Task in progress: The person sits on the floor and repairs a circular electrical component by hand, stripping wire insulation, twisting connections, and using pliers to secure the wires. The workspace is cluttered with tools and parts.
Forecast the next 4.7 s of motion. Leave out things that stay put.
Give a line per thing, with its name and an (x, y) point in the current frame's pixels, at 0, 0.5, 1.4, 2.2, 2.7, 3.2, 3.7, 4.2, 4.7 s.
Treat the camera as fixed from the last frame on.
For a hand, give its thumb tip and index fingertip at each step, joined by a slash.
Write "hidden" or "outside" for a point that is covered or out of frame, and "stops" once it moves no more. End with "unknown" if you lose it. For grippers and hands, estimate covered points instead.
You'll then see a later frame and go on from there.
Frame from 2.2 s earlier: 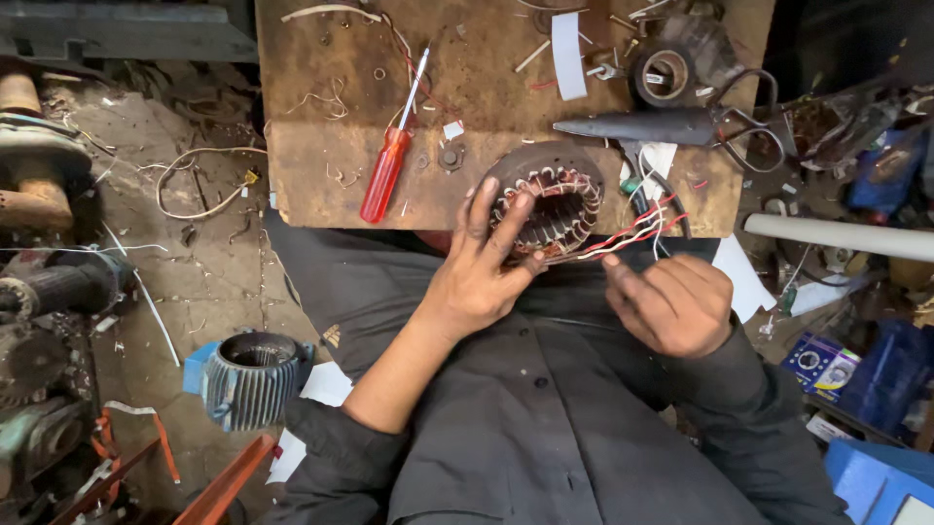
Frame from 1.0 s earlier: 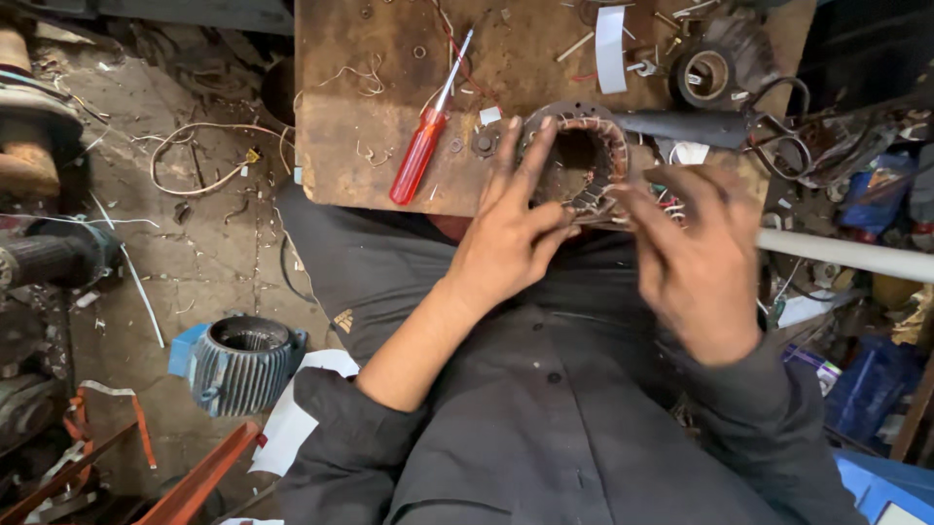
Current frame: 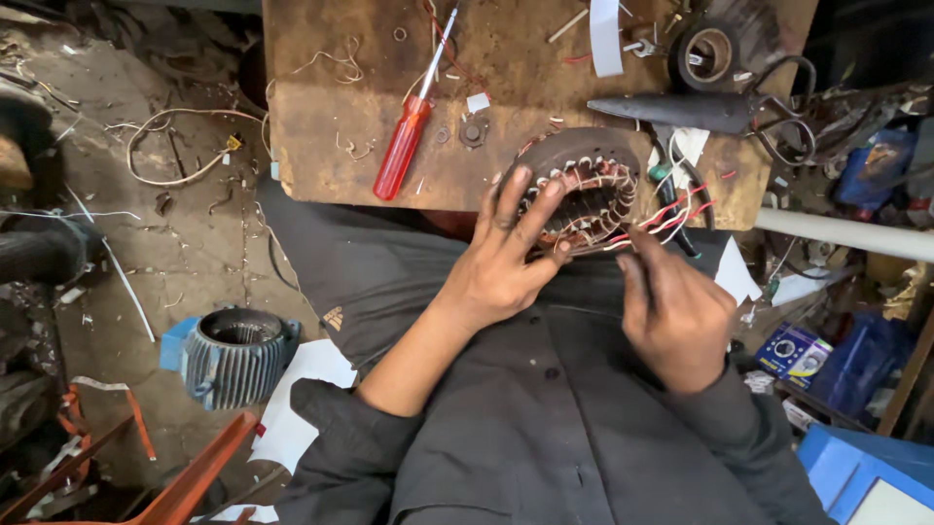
copper-wound motor stator with lead wires: (575, 193) (576, 196) (575, 193) (577, 195) (574, 190) (566, 157) (580, 146) stops
white lacing string with wire needle: (601, 187) (599, 197) (598, 191) (601, 193) (592, 184) (589, 216) (586, 242) (589, 249) (585, 259)
left hand: (559, 257)/(556, 248) (559, 261)/(551, 255) (560, 256)/(556, 249) (557, 261)/(562, 248) (561, 255)/(561, 245) (571, 235)/(554, 225) (580, 216)/(558, 214) (572, 218)/(581, 205) (579, 218)/(575, 207)
right hand: (627, 257)/(638, 237) (654, 241)/(655, 233) (649, 248)/(650, 226) (653, 256)/(652, 235) (591, 250)/(589, 227) (620, 237)/(633, 224) (584, 285)/(579, 281) (694, 346)/(681, 347) (575, 292)/(586, 280)

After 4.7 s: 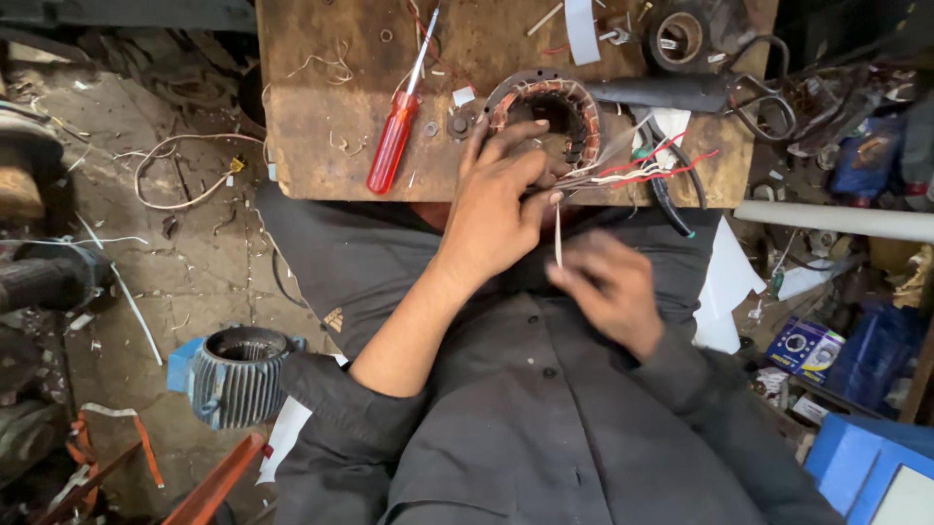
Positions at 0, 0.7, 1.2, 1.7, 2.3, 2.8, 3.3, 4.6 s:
white lacing string with wire needle: (558, 236) (600, 289) (580, 265) (586, 264) (570, 235) (600, 160) (606, 136) (607, 153)
right hand: (554, 274)/(564, 261) (665, 370)/(656, 350) (603, 194)/(603, 181) (586, 214)/(595, 202) (559, 246)/(554, 245) (636, 151)/(656, 134) (589, 212)/(604, 203) (588, 189)/(597, 179)

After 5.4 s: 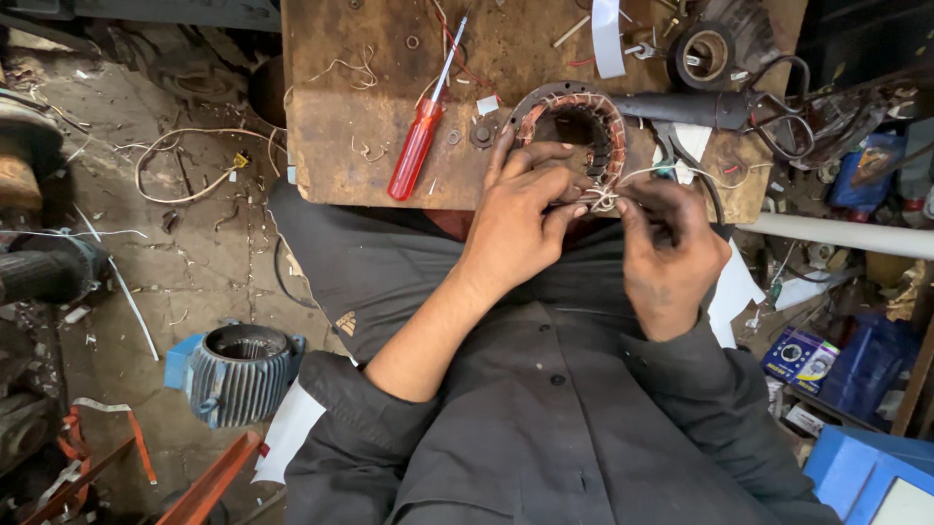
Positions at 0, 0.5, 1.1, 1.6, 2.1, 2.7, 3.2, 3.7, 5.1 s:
white lacing string with wire needle: (635, 175) (634, 174) (644, 229) (601, 194) (600, 202) (600, 206) (600, 198) (604, 199) (623, 184)
right hand: (629, 203)/(644, 186) (618, 212)/(629, 205) (704, 270)/(730, 251) (609, 207)/(616, 192) (611, 207)/(620, 193) (614, 202)/(612, 201) (609, 195)/(624, 183) (629, 210)/(636, 204) (661, 185)/(666, 182)

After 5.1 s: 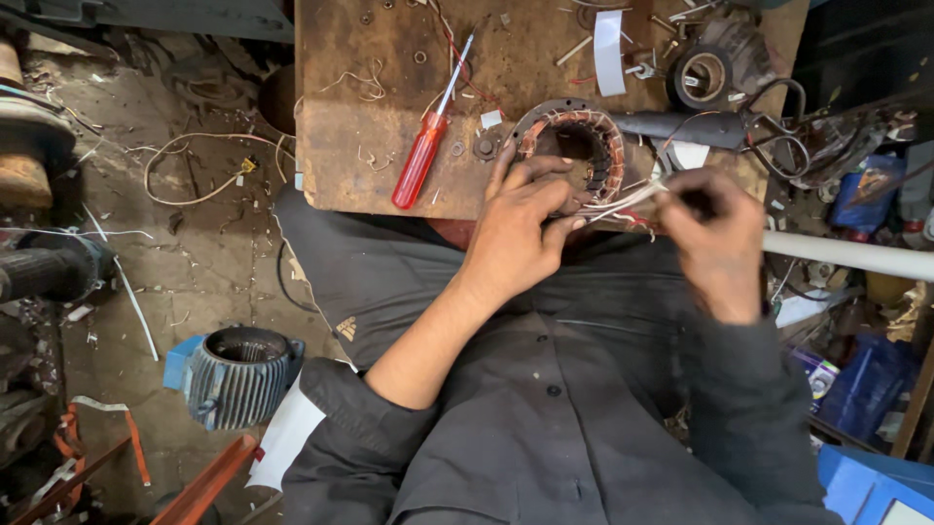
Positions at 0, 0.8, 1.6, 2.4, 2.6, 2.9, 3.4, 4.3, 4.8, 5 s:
copper-wound motor stator with lead wires: (566, 157) (574, 163) (570, 163) (565, 160) (565, 162) (567, 160) (578, 163) (577, 163) (578, 153) (584, 144)
white lacing string with wire needle: (625, 200) (611, 232) (599, 237) (594, 214) (594, 225) (597, 239) (600, 191) (609, 247) (708, 274) (691, 242)
left hand: (575, 221)/(577, 208) (578, 226)/(580, 217) (565, 225)/(585, 214) (565, 219)/(574, 214) (566, 218)/(576, 208) (569, 220)/(576, 218) (572, 218)/(582, 219) (589, 229)/(598, 222) (582, 192)/(588, 169) (593, 157)/(582, 146)
right hand: (662, 202)/(667, 199) (629, 264)/(656, 259) (607, 252)/(638, 279) (611, 214)/(654, 235) (603, 245)/(630, 270) (600, 268)/(620, 289) (622, 131)/(632, 159) (620, 284)/(626, 282) (849, 370)/(829, 376) (807, 345)/(818, 339)

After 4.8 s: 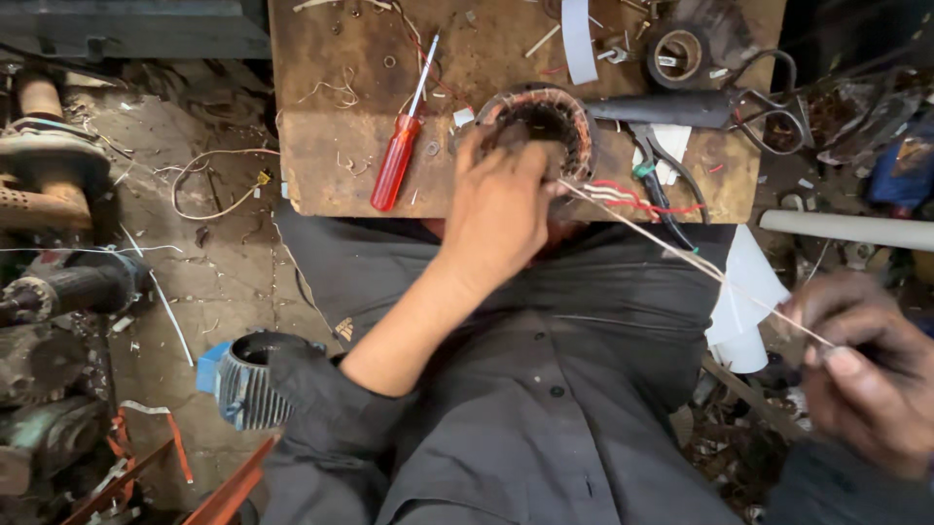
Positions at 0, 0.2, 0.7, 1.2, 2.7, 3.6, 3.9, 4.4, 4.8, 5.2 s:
white lacing string with wire needle: (686, 258) (681, 227) (736, 203) (658, 258) (548, 259) (542, 263) (546, 261) (534, 227) (549, 232) (549, 191)
left hand: (550, 182)/(554, 158) (557, 146)/(544, 135) (555, 152)/(541, 144) (551, 217)/(554, 204) (535, 266)/(531, 256) (528, 265)/(524, 254) (529, 272)/(531, 263) (536, 248)/(531, 243) (546, 243)/(542, 237) (545, 197)/(537, 181)
right hand: (836, 354)/(816, 361) (808, 330)/(820, 324) (881, 292)/(897, 283) (780, 239)/(766, 223) (592, 190)/(582, 174) (545, 191)/(549, 178) (619, 180)/(642, 130) (536, 279)/(540, 267) (540, 269)/(537, 252) (528, 300)/(540, 298)

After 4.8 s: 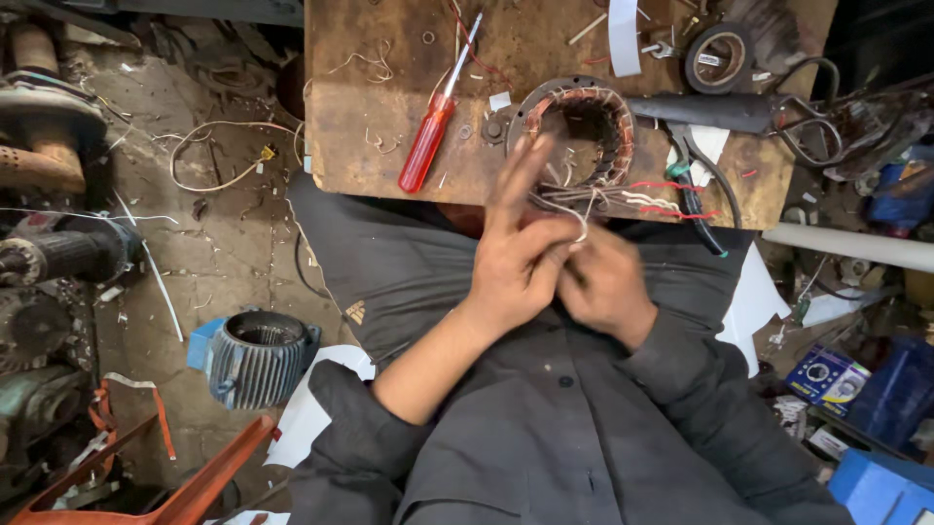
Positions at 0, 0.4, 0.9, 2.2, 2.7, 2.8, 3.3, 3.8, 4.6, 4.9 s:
copper-wound motor stator with lead wires: (571, 141) (577, 142) (573, 137) (566, 139) (571, 133) (569, 136) (572, 135) (572, 126) (575, 120) (565, 121)
white lacing string with wire needle: (576, 222) (580, 179) (574, 159) (543, 203) (564, 323) (575, 336) (568, 207) (581, 215) (576, 256) (610, 221)
left hand: (576, 232)/(573, 225) (580, 184)/(572, 167) (572, 191)/(565, 177) (552, 222)/(537, 215) (546, 488)/(525, 468) (573, 499)/(548, 478) (555, 210)/(565, 176) (575, 205)/(583, 181) (581, 206)/(586, 177) (571, 190)/(580, 173)
right hand: (561, 259)/(559, 241) (545, 290)/(558, 288) (541, 307)/(547, 278) (582, 193)/(586, 175) (587, 189)/(614, 175) (572, 210)/(599, 203) (575, 232)/(558, 226) (595, 232)/(580, 235) (614, 210)/(595, 198) (625, 252)/(626, 238)

